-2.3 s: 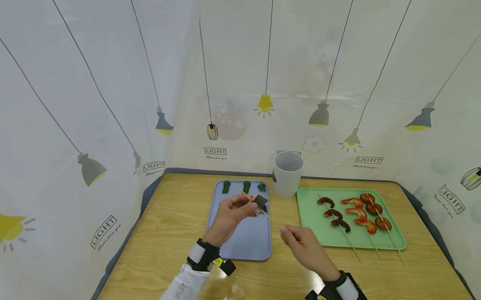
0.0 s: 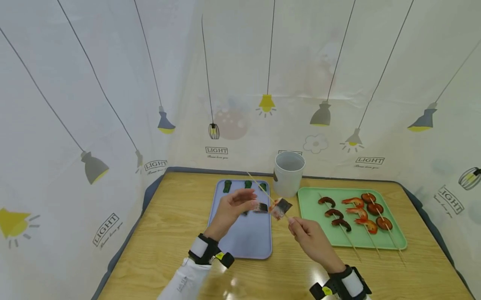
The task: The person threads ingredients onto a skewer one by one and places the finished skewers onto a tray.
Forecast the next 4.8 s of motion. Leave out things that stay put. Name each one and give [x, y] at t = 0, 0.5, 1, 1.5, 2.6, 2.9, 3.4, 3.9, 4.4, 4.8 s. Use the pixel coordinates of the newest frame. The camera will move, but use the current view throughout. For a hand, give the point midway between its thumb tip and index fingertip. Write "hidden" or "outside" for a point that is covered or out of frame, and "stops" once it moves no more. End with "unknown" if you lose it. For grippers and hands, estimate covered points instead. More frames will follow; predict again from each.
wooden skewer: [273, 202] [275, 201] [276, 201] [276, 201] [283, 204] [283, 208] [278, 220] [277, 220] [270, 215] [269, 213]
fish piece with dark skin: [281, 208] [283, 210] [285, 211] [286, 211] [290, 212] [288, 216] [282, 223] [280, 223] [276, 220] [275, 218]
fish piece with dark skin: [245, 212] [245, 212] [245, 209] [244, 210] [240, 191] [241, 185] [241, 185] [247, 188] [260, 200] [263, 203]
left hand: [255, 195] [246, 191] [246, 200] [246, 205] [240, 188] [239, 182] [238, 183] [242, 186] [254, 197] [258, 200]
right hand: [289, 223] [291, 224] [293, 226] [294, 226] [299, 226] [299, 230] [295, 236] [291, 236] [288, 233] [286, 232]

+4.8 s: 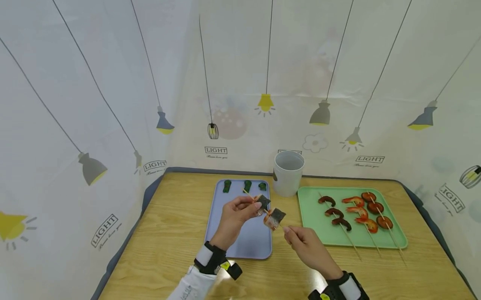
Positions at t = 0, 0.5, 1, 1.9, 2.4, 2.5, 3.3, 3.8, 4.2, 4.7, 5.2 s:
wooden skewer: [268, 213] [271, 209] [282, 208] [284, 207] [284, 208] [284, 208] [288, 206] [286, 209] [284, 214] [282, 215] [280, 215]
fish piece with dark skin: [274, 218] [279, 215] [287, 213] [290, 214] [290, 215] [290, 215] [294, 212] [292, 215] [290, 219] [288, 221] [286, 220]
fish piece with dark skin: [262, 203] [265, 200] [273, 198] [276, 198] [277, 199] [276, 199] [281, 196] [278, 201] [275, 205] [273, 206] [270, 206]
fish piece with dark skin: [260, 207] [260, 207] [260, 207] [262, 208] [262, 209] [262, 210] [260, 197] [249, 181] [246, 181] [247, 183] [251, 188]
left hand: [257, 200] [258, 196] [255, 192] [261, 200] [261, 205] [261, 204] [257, 192] [247, 178] [244, 179] [244, 180] [247, 185]
right hand: [285, 232] [289, 229] [296, 227] [298, 228] [298, 229] [298, 229] [302, 226] [302, 230] [302, 233] stops

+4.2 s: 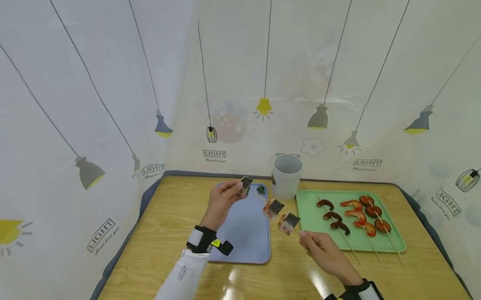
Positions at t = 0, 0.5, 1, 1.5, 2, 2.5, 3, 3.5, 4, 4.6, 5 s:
wooden skewer: [283, 217] [281, 219] [279, 219] [275, 217] [285, 213] [304, 215] [317, 221] [320, 223] stops
fish piece with dark skin: [289, 223] [287, 225] [285, 224] [281, 223] [290, 219] [307, 219] [318, 221] stops
fish piece with dark skin: [274, 208] [272, 210] [269, 210] [267, 209] [279, 204] [298, 204] [312, 208] [315, 210] stops
fish piece with dark skin: [245, 184] [246, 186] [250, 191] [257, 199] [269, 195] [292, 195] [308, 201] [311, 203] stops
left hand: [243, 182] [243, 184] [246, 188] [252, 195] [263, 197] [284, 209] [297, 218] [300, 222] stops
right hand: [301, 237] [299, 238] [297, 238] [294, 237] [299, 234] [310, 232] [319, 233] [318, 232] [316, 236] [320, 231] [321, 231]

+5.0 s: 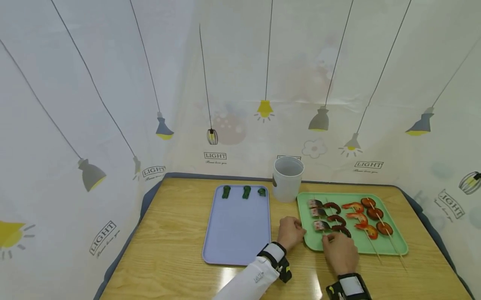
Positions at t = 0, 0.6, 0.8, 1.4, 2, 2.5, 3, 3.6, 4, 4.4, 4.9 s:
wooden skewer: hidden hidden hidden hidden hidden hidden hidden [298, 161] [292, 158] [284, 158] [287, 176]
left hand: [301, 223] [288, 198] [280, 184] [276, 165] [288, 167] [289, 173] [292, 171] [290, 167] [277, 159] [266, 156] [264, 175]
right hand: [322, 234] [312, 203] [307, 190] [295, 174] [291, 173] [291, 174] [291, 174] [292, 175] [292, 175] [293, 174] [307, 174]

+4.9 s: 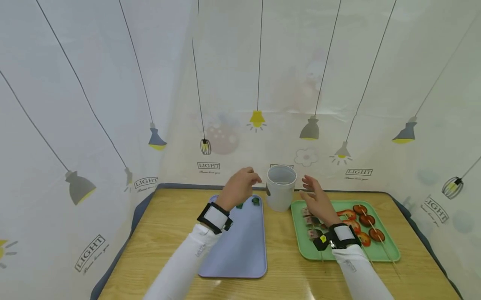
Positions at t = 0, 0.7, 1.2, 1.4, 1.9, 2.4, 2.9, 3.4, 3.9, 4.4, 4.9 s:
wooden skewer: [280, 183] [280, 217] [277, 231] [277, 234] [280, 225] [289, 224] stops
green pepper piece: [220, 201] [220, 201] [220, 201] [220, 201] [220, 201] [220, 201] [220, 202] [220, 205] [220, 208] [222, 205] [233, 199]
left hand: [257, 182] [262, 216] [264, 221] [266, 222] [256, 206] [227, 190] [221, 196] [223, 203] [222, 205] [223, 203] [235, 198]
right hand: [300, 181] [281, 213] [277, 232] [279, 235] [286, 233] [293, 231] stops

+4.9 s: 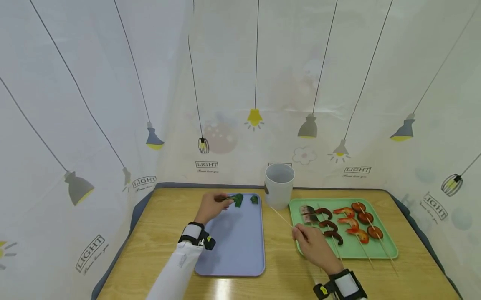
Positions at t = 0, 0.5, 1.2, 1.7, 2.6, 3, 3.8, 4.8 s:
wooden skewer: [288, 223] [282, 222] [271, 225] [271, 226] [271, 227] [270, 226] [269, 224] [279, 217]
green pepper piece: [232, 198] [240, 199] [250, 204] [252, 206] [250, 207] [253, 210] [271, 221] [280, 220]
left hand: [233, 197] [239, 198] [248, 203] [250, 206] [249, 208] [253, 210] [268, 220] [249, 193]
right hand: [291, 229] [284, 227] [276, 233] [276, 234] [274, 233] [275, 232] [273, 230] [283, 226]

